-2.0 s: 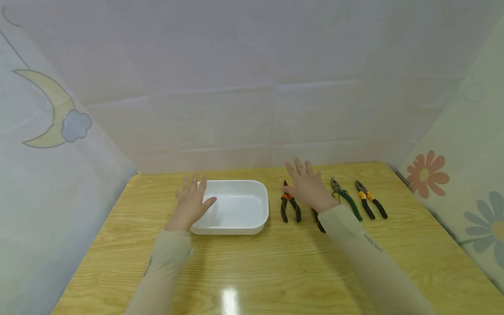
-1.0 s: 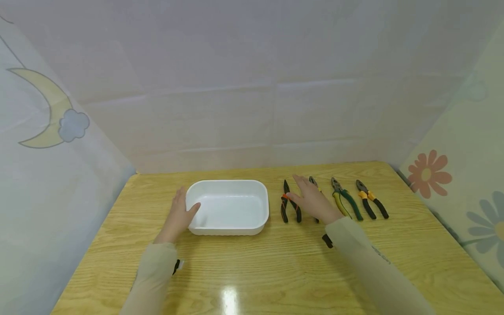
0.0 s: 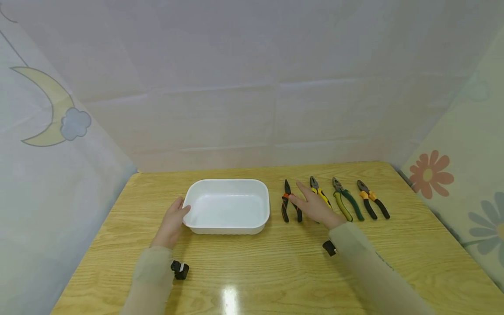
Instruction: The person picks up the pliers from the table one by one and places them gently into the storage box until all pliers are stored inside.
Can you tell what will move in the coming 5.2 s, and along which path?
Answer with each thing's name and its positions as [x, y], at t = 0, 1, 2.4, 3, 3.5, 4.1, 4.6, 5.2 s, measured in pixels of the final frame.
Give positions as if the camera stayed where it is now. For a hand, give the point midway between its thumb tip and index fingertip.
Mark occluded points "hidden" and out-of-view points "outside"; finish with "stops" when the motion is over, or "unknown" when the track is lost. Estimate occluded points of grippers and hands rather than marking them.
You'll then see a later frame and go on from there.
right hand: [299, 189] [301, 191] [304, 190] [310, 196] [313, 201] [302, 209] [298, 213] [297, 215]

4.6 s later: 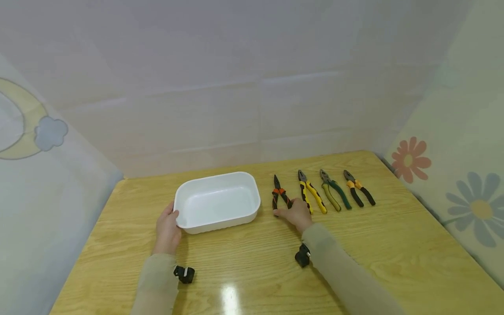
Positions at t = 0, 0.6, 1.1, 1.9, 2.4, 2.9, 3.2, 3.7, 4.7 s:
black and orange needle-nose pliers: [280, 193] [280, 193] [281, 193] [282, 194] [284, 194] [287, 192] [285, 192] [285, 186] [271, 182]
right hand: [289, 208] [288, 209] [292, 206] [291, 206] [297, 201] [304, 201] [304, 201] [307, 195] [293, 187]

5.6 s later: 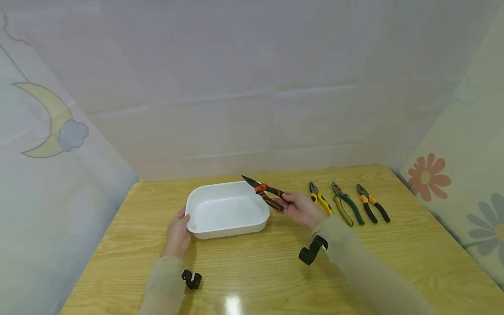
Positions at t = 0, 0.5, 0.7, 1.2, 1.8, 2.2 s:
black and orange needle-nose pliers: [264, 191] [252, 189] [247, 189] [232, 191] [223, 196] [221, 198]
right hand: [286, 193] [274, 189] [269, 187] [252, 185] [240, 187] [236, 188]

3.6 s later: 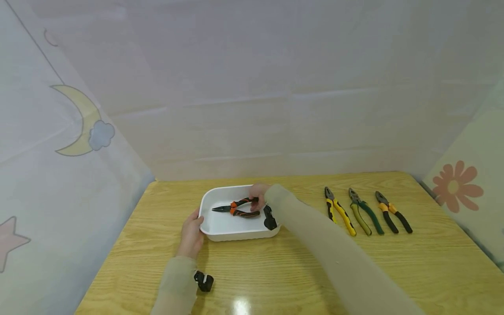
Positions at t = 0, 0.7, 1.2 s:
right hand: [255, 199] [262, 193] [268, 189]

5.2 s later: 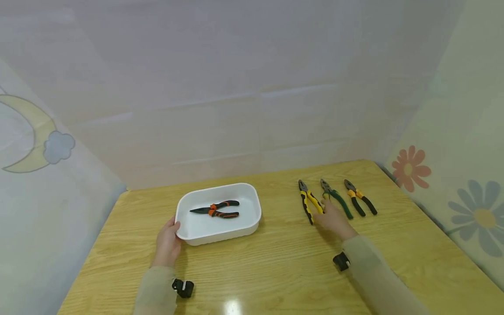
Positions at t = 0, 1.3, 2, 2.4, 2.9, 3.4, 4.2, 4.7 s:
yellow and black combination pliers: [309, 200] [309, 198] [309, 197] [309, 198] [310, 199] [305, 199] [288, 191] [270, 189]

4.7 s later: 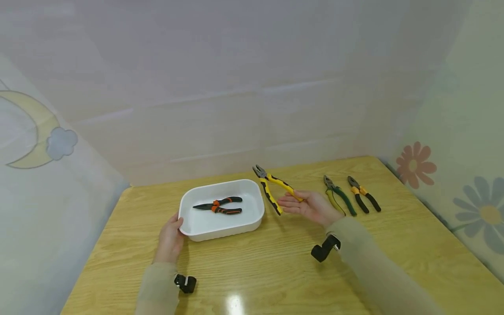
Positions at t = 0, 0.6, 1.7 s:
yellow and black combination pliers: [273, 186] [253, 190] [229, 199]
right hand: [295, 193] [275, 191] [249, 193]

